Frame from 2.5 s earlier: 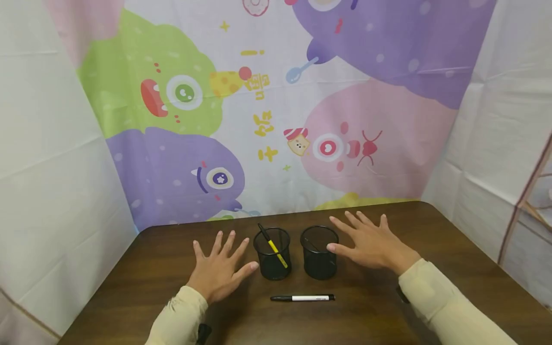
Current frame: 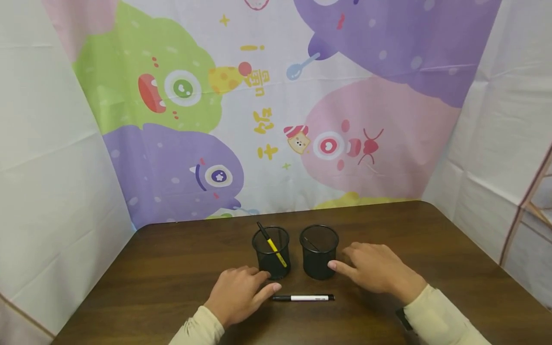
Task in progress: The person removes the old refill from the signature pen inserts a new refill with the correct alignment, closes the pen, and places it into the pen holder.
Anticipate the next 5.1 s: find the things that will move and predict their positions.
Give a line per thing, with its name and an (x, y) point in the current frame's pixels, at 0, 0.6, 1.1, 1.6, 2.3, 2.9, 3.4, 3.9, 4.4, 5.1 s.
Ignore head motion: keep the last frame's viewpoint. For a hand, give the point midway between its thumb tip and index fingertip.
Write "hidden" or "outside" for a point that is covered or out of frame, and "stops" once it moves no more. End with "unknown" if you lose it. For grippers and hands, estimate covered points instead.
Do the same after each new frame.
black and white pen: (303, 298) (303, 298) (303, 298) (303, 298) (302, 298) (304, 299) (308, 297) (308, 291) (308, 286) (307, 280)
left hand: (271, 277) (281, 277) (285, 276) (287, 275) (288, 275) stops
right hand: (331, 255) (327, 276) (314, 283) (300, 289) (304, 296) (309, 293) (316, 291) (316, 286) (317, 283) (318, 277)

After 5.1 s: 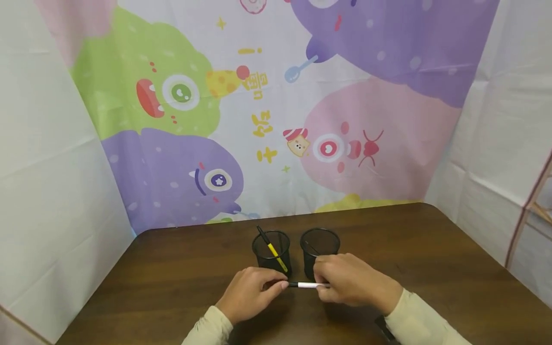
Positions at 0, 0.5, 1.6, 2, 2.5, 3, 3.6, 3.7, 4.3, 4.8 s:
black and white pen: (308, 285) (307, 281) (300, 276) stops
right hand: (319, 282) (316, 279) (309, 272) (304, 274) stops

